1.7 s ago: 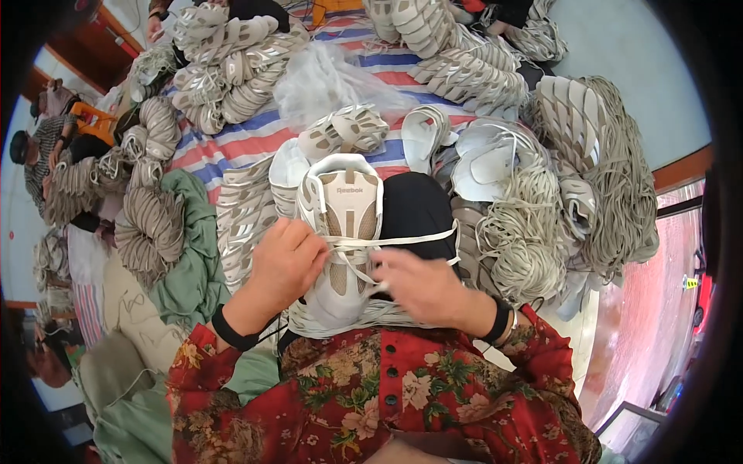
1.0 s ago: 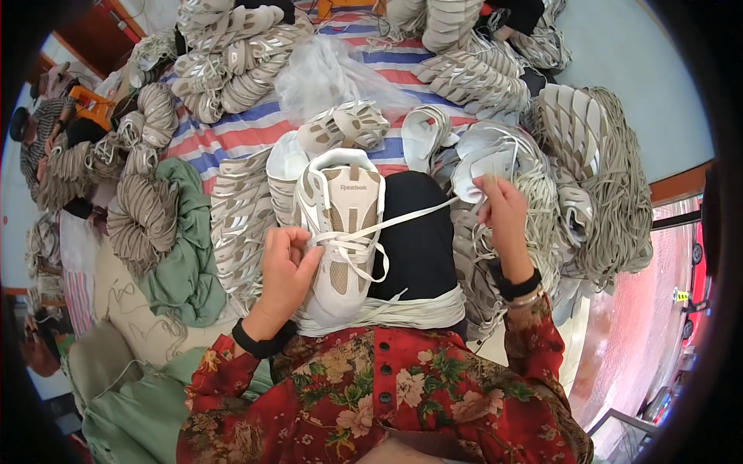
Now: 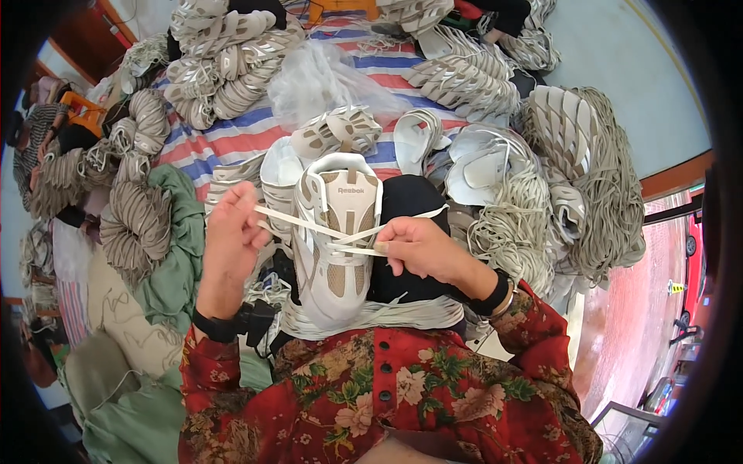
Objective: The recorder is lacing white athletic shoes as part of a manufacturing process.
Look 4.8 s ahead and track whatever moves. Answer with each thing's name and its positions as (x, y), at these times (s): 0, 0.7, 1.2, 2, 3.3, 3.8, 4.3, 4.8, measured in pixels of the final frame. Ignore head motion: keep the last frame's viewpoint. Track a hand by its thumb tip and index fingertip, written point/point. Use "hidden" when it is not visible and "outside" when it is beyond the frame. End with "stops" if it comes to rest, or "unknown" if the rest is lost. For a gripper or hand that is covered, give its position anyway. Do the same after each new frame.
white flat shoelace: (347, 241) (348, 240) (347, 242) (349, 241) (342, 245) (347, 252) (351, 246) (364, 258)
left hand: (249, 192)/(250, 191) (212, 182)/(216, 182) (176, 181)/(179, 182) (289, 241)/(296, 231) (319, 231)/(311, 239) (308, 247)/(324, 231) (348, 177)/(345, 190) (361, 242)/(355, 235)
right hand: (380, 249)/(381, 247) (378, 243)/(377, 238) (394, 224)/(391, 219) (415, 212)/(407, 193) (390, 241)/(388, 238) (375, 240)/(373, 235) (380, 238)/(380, 234) (388, 243)/(387, 238)

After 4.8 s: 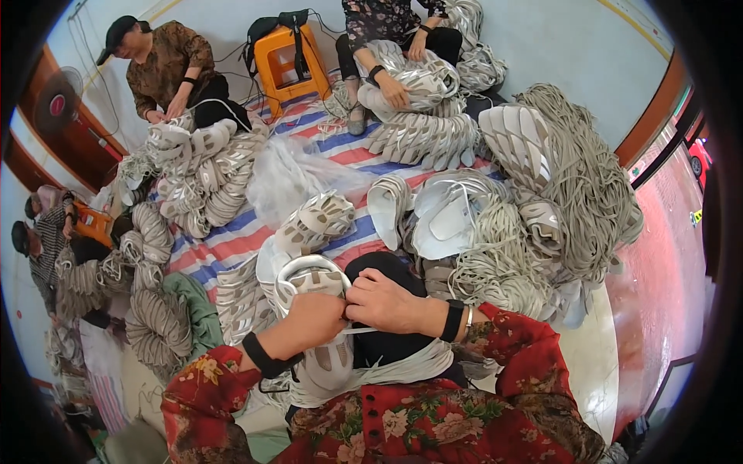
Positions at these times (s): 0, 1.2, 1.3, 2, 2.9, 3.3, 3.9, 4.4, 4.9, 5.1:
white flat shoelace: (345, 332) (322, 315) (324, 314) (328, 320) (324, 319) (323, 319) (323, 313) (327, 322) stops
left hand: (340, 319)/(336, 314) (178, 283)/(181, 279) (193, 277)/(197, 270) (284, 330)/(290, 325) (287, 327)/(283, 326) (258, 300)/(262, 293) (191, 293)/(196, 287) (236, 322)/(235, 310) (276, 318)/(281, 314) (284, 325)/(288, 326)
right hand: (360, 316)/(358, 312) (385, 273)/(382, 280) (365, 295)/(365, 301) (378, 315)/(373, 307) (347, 311)/(355, 325) (338, 342)/(346, 339) (358, 285)/(355, 281) (428, 276)/(424, 275) (359, 310)/(363, 310) (359, 307)/(359, 307)

